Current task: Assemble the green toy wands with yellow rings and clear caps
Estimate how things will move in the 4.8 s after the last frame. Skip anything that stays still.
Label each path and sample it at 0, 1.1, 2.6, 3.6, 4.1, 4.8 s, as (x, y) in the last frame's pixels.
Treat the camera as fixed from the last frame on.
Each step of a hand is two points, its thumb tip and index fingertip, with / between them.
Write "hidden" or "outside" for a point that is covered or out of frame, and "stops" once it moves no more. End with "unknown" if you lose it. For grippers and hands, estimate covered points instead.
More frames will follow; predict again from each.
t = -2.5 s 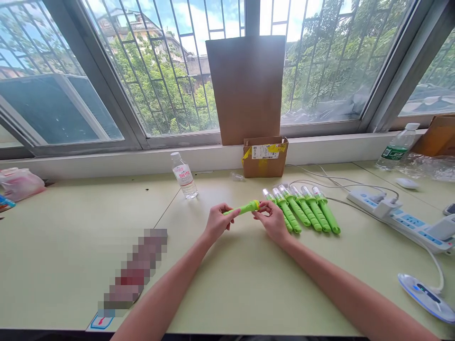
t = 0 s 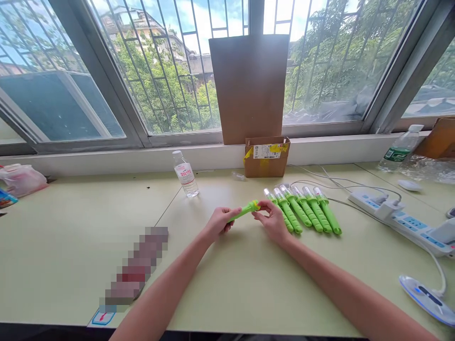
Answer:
left hand: (241, 209)/(232, 220) (246, 215)/(239, 217) (245, 216)/(241, 215) (246, 212)/(242, 218) (245, 217)/(242, 215) (247, 215)/(241, 218)

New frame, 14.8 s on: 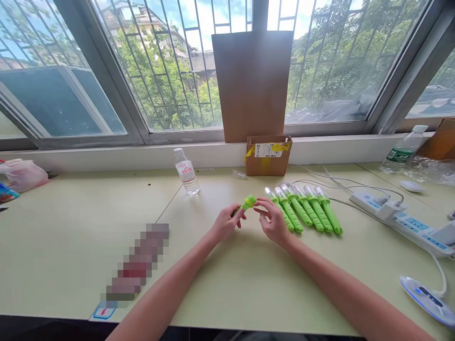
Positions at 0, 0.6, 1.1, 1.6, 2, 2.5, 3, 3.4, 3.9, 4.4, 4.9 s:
right hand: (261, 217)/(253, 206) (262, 216)/(254, 206) (264, 207)/(262, 204) (264, 206)/(262, 205) (256, 208)/(257, 211) (267, 190)/(267, 192) (273, 181)/(273, 178) (279, 181)/(284, 177) (276, 185)/(283, 182) (282, 186)/(284, 184) (276, 174)/(277, 168)

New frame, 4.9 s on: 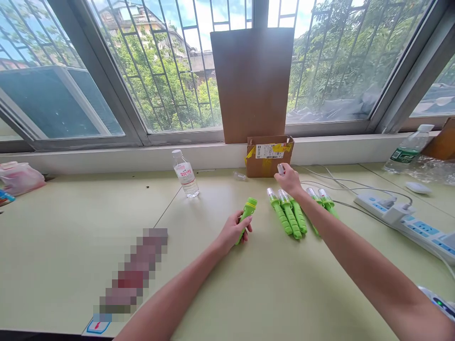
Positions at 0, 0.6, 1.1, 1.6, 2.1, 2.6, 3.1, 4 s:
green toy wand with yellow ring: (245, 219) (248, 213) (246, 212) (246, 211) (239, 212) (240, 210) stops
clear light tip with red button: (281, 170) (262, 191) (256, 193) (254, 190) (231, 195) (236, 190) (235, 191) (242, 192)
small clear plastic cap: (241, 176) (241, 176) (241, 176) (241, 176) (241, 176) (241, 176) (241, 176) (248, 188)
left hand: (253, 217)/(251, 219) (254, 218)/(255, 216) (252, 217)/(252, 220) (251, 217)/(249, 220) (249, 215)/(245, 212) (248, 215)/(244, 209) (247, 215)/(244, 210) (250, 217)/(246, 214)
right hand: (277, 175)/(278, 169) (257, 188)/(257, 191) (257, 189)/(250, 196) (249, 188)/(252, 197) (250, 182)/(248, 184) (245, 194)/(243, 185) (243, 192)/(244, 184) (248, 195)/(249, 197)

